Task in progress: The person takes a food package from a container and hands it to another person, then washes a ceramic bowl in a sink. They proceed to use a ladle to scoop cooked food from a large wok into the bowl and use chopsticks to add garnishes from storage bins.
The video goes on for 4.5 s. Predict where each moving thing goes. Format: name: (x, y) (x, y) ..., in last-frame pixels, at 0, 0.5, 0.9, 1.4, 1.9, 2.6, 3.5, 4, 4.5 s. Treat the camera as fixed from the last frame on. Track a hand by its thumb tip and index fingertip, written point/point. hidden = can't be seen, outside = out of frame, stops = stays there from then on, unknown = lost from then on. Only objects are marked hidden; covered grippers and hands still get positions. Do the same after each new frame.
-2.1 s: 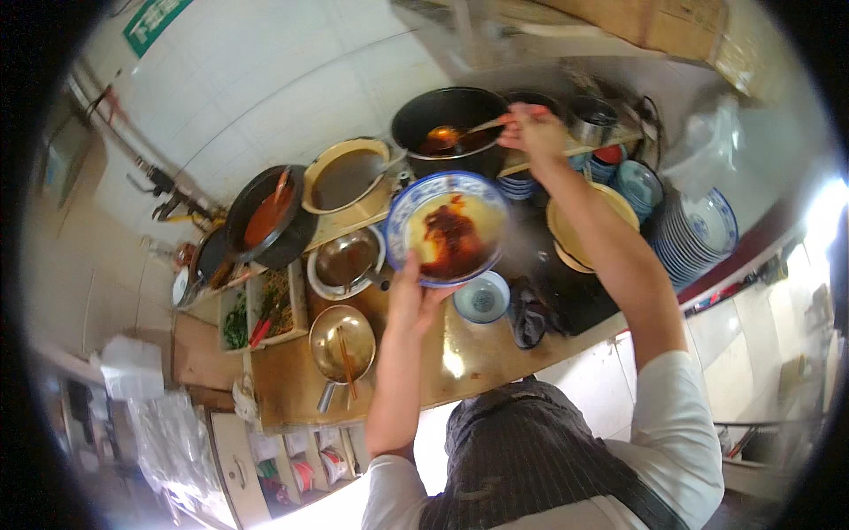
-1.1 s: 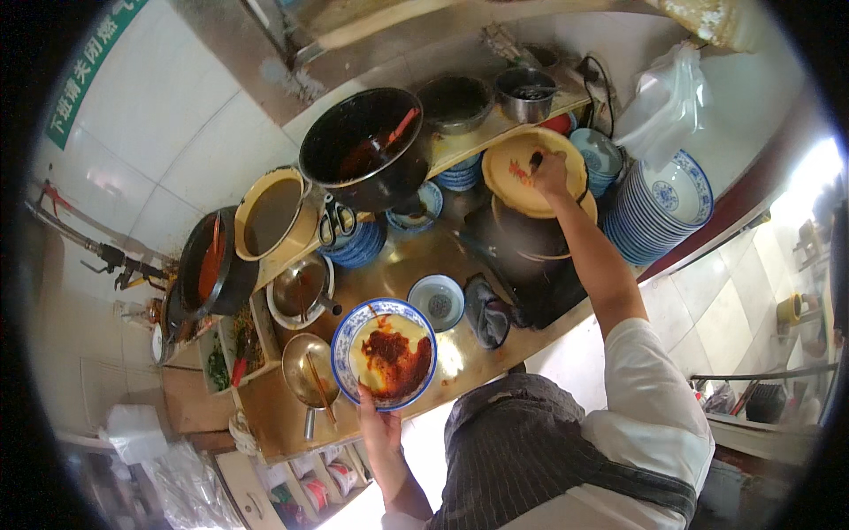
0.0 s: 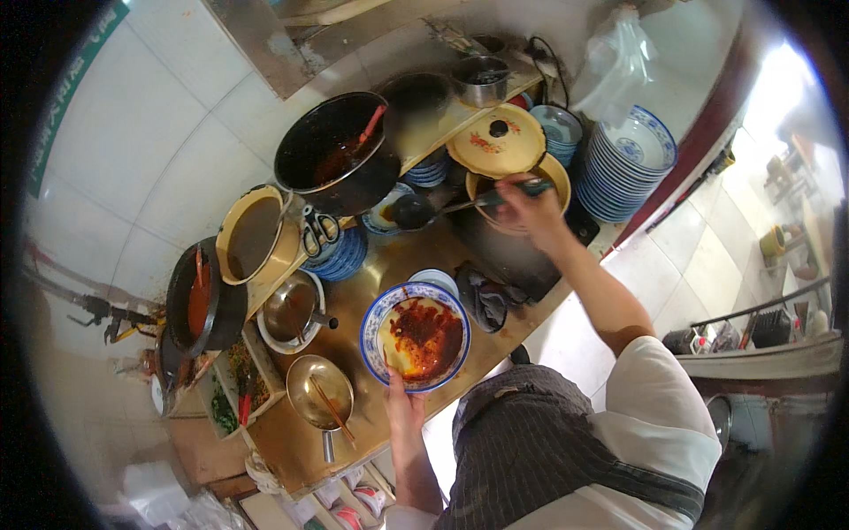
blue-and-white patterned ceramic bowl: (415, 337) (472, 297) (491, 286) (491, 274) (478, 261) (469, 262) (483, 263) (483, 259) (461, 270)
metal ladle with dark green handle: (464, 204) (580, 213) (581, 208) (595, 199) (567, 241) (577, 219) (595, 200) (578, 224) (550, 236)
left hand: (390, 368)/(399, 355) (436, 323)/(442, 311) (458, 306)/(465, 294) (464, 294)/(468, 283) (449, 278)/(458, 269) (438, 281)/(447, 272) (450, 280)/(457, 273) (450, 277)/(460, 269) (429, 290)/(437, 280)
right hand: (503, 186)/(501, 186) (600, 244)/(599, 230) (610, 199)/(608, 198) (639, 185)/(635, 185) (617, 251)/(614, 240) (634, 250)/(632, 240) (638, 192)/(634, 192) (625, 236)/(623, 225) (603, 267)/(604, 254)

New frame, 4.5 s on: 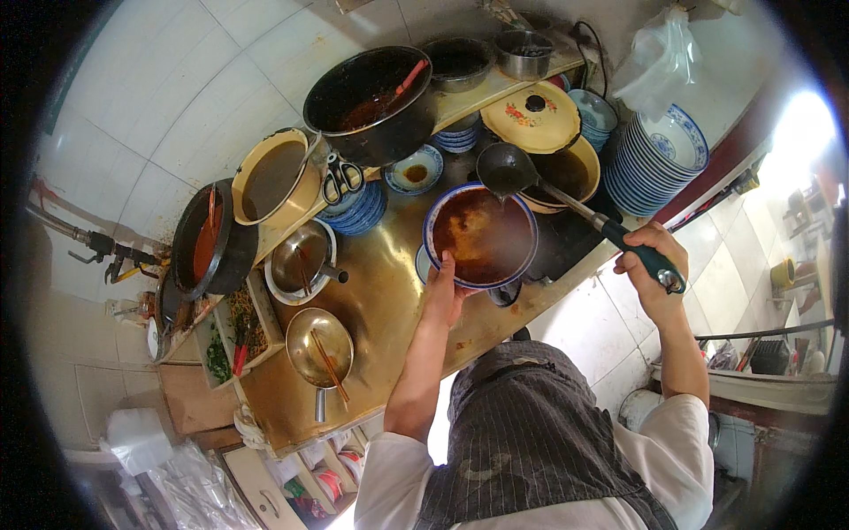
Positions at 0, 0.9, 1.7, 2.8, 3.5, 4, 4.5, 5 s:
blue-and-white patterned ceramic bowl: (482, 236) (413, 305) (395, 339) stops
yellow enamel pot lid: (532, 115) (532, 115) (532, 115) (548, 160) stops
metal ladle with dark green handle: (581, 209) (622, 195) (451, 201) stops
red-handled metal tongs: (241, 352) (241, 352) (241, 352) (241, 352) (241, 352) (259, 333) (231, 358) (221, 361)
left hand: (445, 253)/(454, 245) (384, 333)/(393, 321) (391, 364)/(392, 353) (376, 429)/(388, 411) (365, 481)/(366, 480) (392, 497)/(394, 496) (353, 485)/(356, 483) (354, 483)/(356, 481)
right hand: (630, 250)/(631, 236) (644, 249)/(643, 236) (487, 195)/(485, 192) (545, 155)/(545, 147) (248, 356)/(248, 344) (253, 335)/(258, 311) (229, 361)/(239, 353) (222, 367)/(231, 358)

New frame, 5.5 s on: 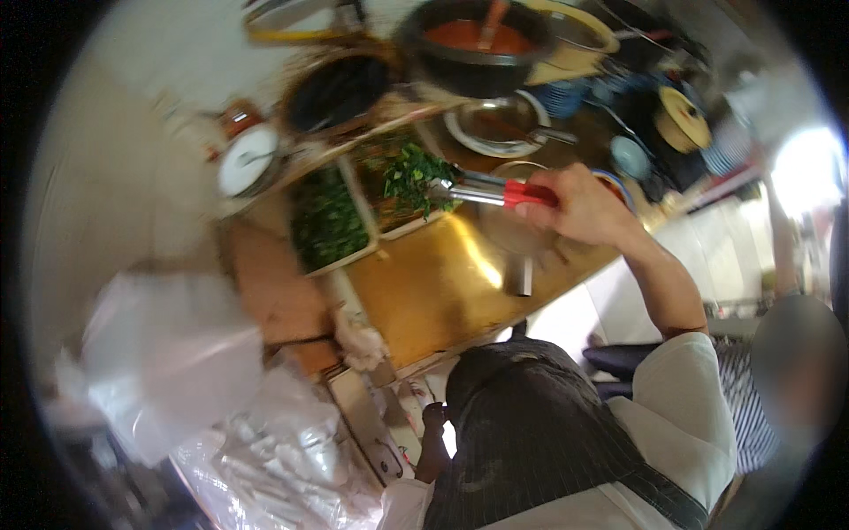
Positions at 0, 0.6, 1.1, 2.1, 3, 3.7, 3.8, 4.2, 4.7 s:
red-handled metal tongs: (495, 193) (633, 225) (640, 229) (417, 161) (614, 176) (640, 232) (633, 230) (640, 225) (435, 192)
left hand: (450, 411)/(445, 412) (450, 388)/(447, 389) (452, 384)/(452, 389) (455, 432)/(451, 431) (435, 399)/(429, 401) (479, 381)/(479, 381) (479, 386)/(479, 387) (473, 365)/(473, 366) (462, 375)/(463, 377)
right hand: (523, 209)/(533, 197) (639, 238)/(647, 243) (649, 249)/(658, 246) (418, 172)/(434, 169) (636, 201)/(638, 193) (649, 247)/(652, 239) (646, 248)/(648, 241) (652, 247)/(658, 239) (483, 251)/(473, 233)

